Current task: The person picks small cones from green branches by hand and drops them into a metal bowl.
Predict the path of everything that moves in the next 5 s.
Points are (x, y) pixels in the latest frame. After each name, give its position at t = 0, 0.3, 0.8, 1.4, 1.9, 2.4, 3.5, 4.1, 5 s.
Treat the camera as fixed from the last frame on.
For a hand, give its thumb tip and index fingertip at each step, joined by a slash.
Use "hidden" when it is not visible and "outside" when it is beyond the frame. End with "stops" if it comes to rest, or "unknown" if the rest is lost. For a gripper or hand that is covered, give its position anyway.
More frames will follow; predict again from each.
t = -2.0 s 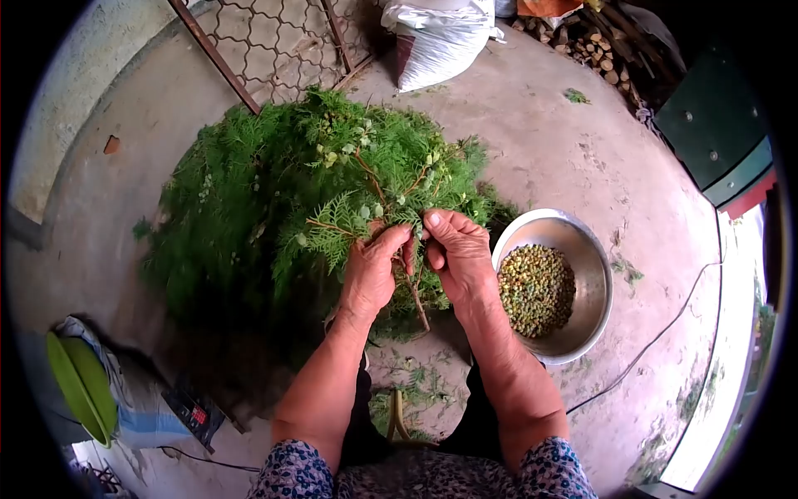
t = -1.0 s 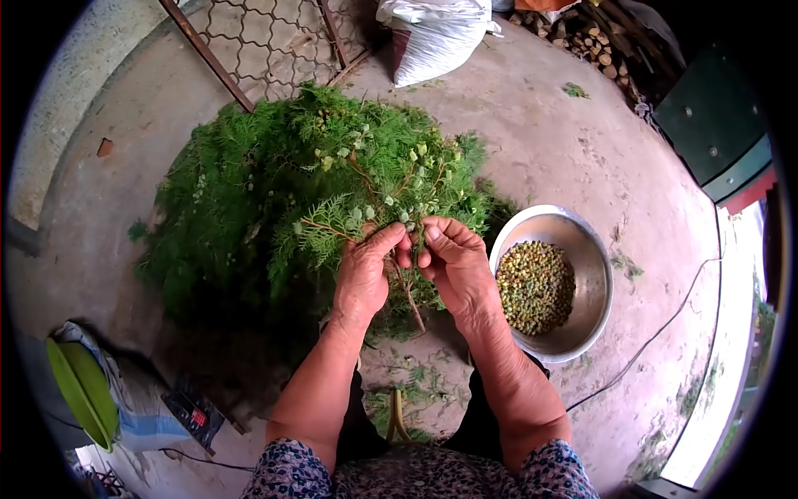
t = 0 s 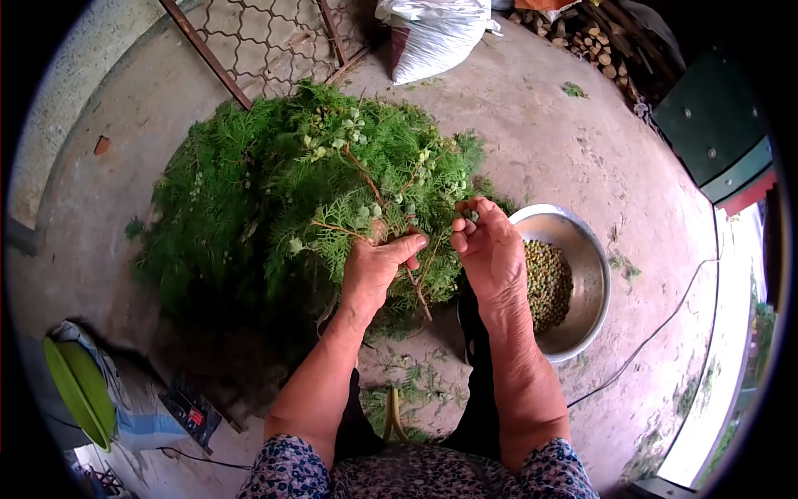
green cypress branch with small cones: (379, 202) (382, 207) (384, 199) (382, 201) (377, 205) (381, 200) (438, 224) (469, 246) (460, 369)
left hand: (423, 238)/(415, 232) (423, 235)/(414, 224) (401, 207)/(407, 218) (404, 213)/(409, 230) (405, 221)/(407, 235) (409, 227)/(407, 246) (452, 241)/(449, 254) (479, 269)/(481, 277) (456, 401)/(440, 418)
right hand: (484, 200)/(476, 198) (513, 198)/(508, 184) (432, 222)/(424, 225) (427, 214)/(422, 229) (439, 220)/(431, 220) (439, 213)/(436, 220) (467, 233)/(483, 233) (500, 260)/(508, 268) (498, 405)/(493, 403)

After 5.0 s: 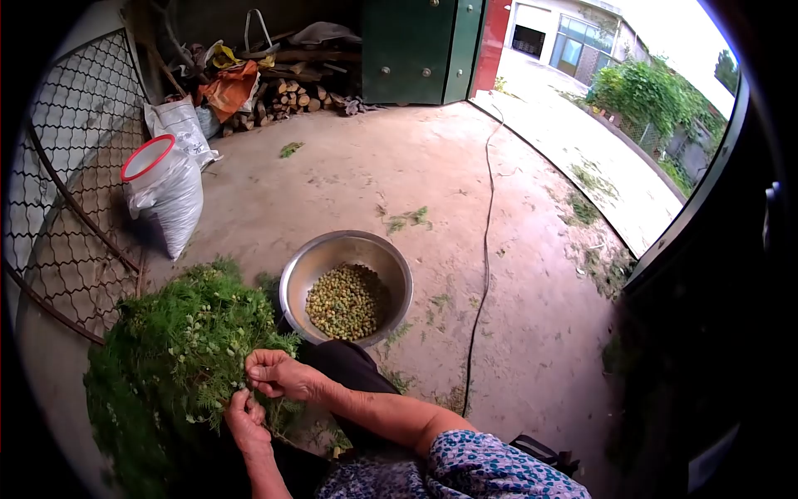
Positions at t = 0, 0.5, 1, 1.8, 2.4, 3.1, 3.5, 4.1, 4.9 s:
green cypress branch with small cones: (218, 368) (225, 363) (179, 364) (170, 393) (217, 376) (228, 365) (226, 365) (217, 383) (222, 384)
left hand: (242, 389)/(246, 405) (222, 377)/(234, 377) (168, 392)/(180, 392) (184, 425)/(187, 429) (231, 396)/(232, 391) (234, 384)/(246, 382) (239, 390)/(247, 381) (241, 388)/(242, 387) (265, 393)/(257, 389)
right hand: (250, 370)/(251, 373) (276, 350)/(274, 358) (333, 292)/(323, 297) (354, 266)/(356, 259) (235, 373)/(222, 359) (258, 379)/(256, 370) (273, 359)/(263, 344) (262, 378)/(253, 371) (266, 357)/(267, 357)

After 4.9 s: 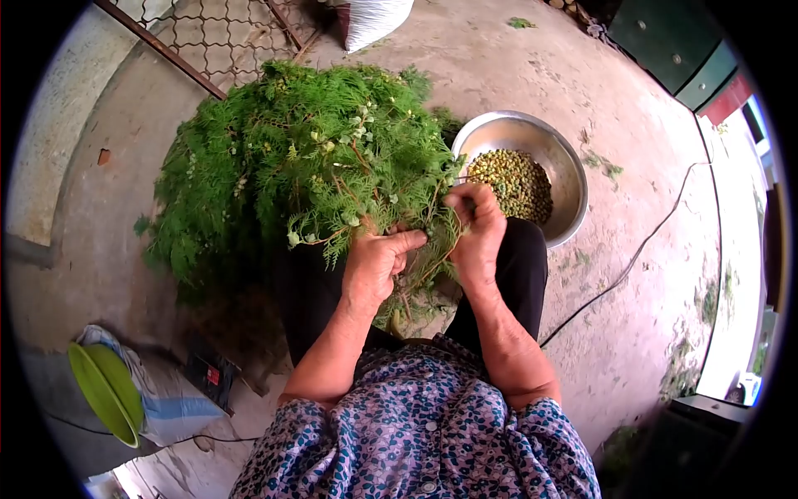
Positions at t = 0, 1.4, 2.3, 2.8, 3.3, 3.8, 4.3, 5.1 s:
green cypress branch with small cones: (372, 190) (375, 188) (407, 188) (422, 185) (398, 181) (382, 186) (389, 181) (394, 185)
left hand: (421, 234)/(412, 221) (415, 225)/(408, 211) (416, 235)/(409, 211) (413, 215)/(411, 213) (398, 207)/(396, 239) (410, 209)/(407, 219) (414, 224)/(413, 227) (400, 213)/(413, 231)
right hand: (453, 195)/(455, 195) (450, 212)/(444, 210) (441, 222)/(442, 227) (527, 188)/(517, 189) (595, 162)/(585, 154) (493, 204)/(486, 197) (458, 201)/(468, 187) (534, 184)/(538, 177)

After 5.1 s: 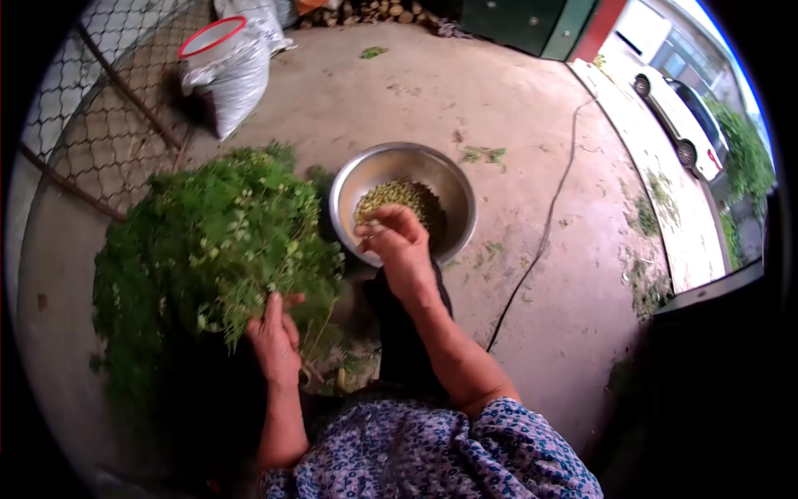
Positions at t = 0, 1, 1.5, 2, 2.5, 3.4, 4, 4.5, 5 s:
green cypress branch with small cones: (262, 274) (262, 287) (279, 290) (284, 282) (278, 299) (265, 310) (278, 312) (279, 308) (288, 305)
left hand: (276, 296)/(292, 306) (292, 301)/(305, 315) (301, 326)/(304, 312) (294, 308)/(300, 317) (296, 328)/(293, 311) (287, 320)/(295, 324) (289, 329)/(299, 339) (294, 320)/(296, 322) (306, 336)/(305, 325)
right hand: (378, 223)/(379, 215) (334, 241)/(324, 237) (308, 283)/(312, 284) (330, 254)/(327, 259) (294, 300)/(293, 292) (289, 301)/(286, 299) (294, 318)/(294, 311) (300, 287)/(298, 292) (295, 315)/(298, 311)

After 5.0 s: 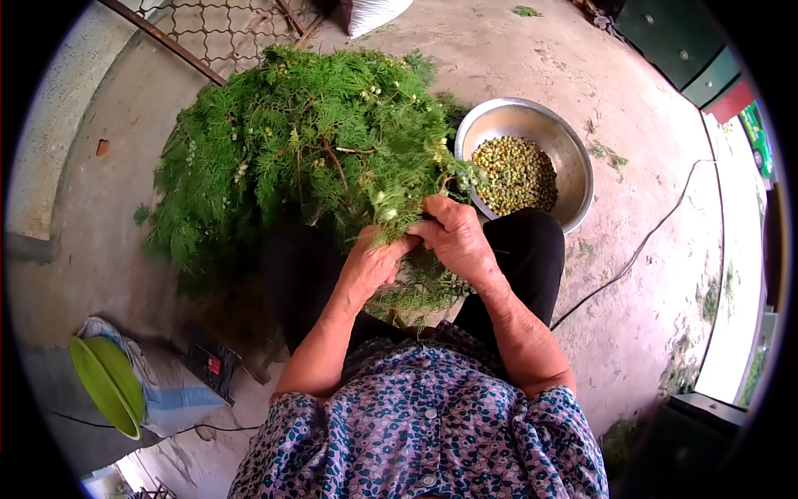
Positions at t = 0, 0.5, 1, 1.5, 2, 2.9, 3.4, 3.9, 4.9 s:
green cypress branch with small cones: (409, 212) (402, 207) (428, 206) (431, 206) (435, 209) (417, 203) (403, 206) (399, 202) (418, 230)
left hand: (414, 253)/(417, 241) (412, 230)/(410, 240) (418, 242)/(415, 242) (417, 250)/(412, 258) (422, 246)/(418, 252) (413, 232)/(408, 247) (406, 233)/(406, 236) (402, 225)/(404, 229) (420, 254)/(418, 254)
right hand: (415, 226)/(420, 223) (419, 221)/(416, 216) (422, 246)/(428, 221) (421, 250)/(430, 227) (422, 247)/(424, 231) (509, 165)/(499, 166) (581, 150)/(559, 157) (608, 182)/(585, 181) (484, 173)/(476, 164)

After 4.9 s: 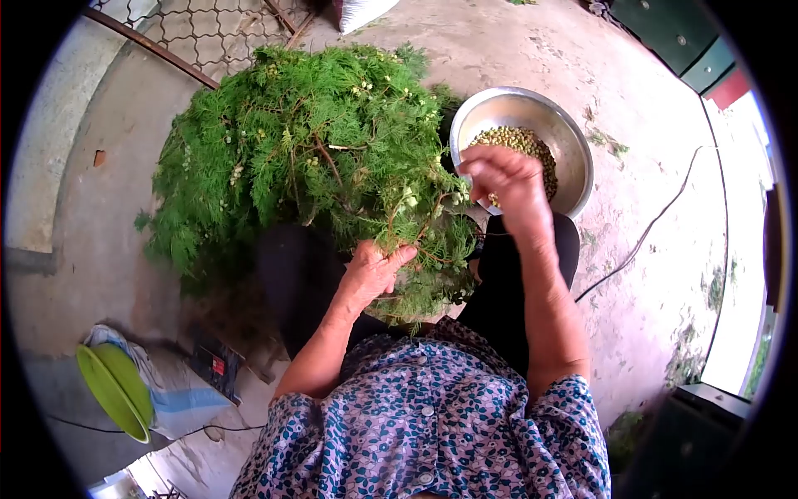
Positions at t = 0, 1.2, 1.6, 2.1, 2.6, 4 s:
green cypress branch with small cones: (409, 227) (410, 252) (410, 254) (403, 246) (407, 250) (353, 143)
left hand: (412, 252)/(411, 252) (406, 266)/(404, 273) (409, 267)/(404, 275) (398, 263)/(396, 273) (406, 266)/(406, 263) (327, 173)/(333, 162)
right hand: (472, 166)/(464, 157) (440, 199)/(422, 207) (435, 209)/(432, 206) (460, 198)/(454, 193) (404, 219)/(399, 225) (390, 222)/(403, 214)

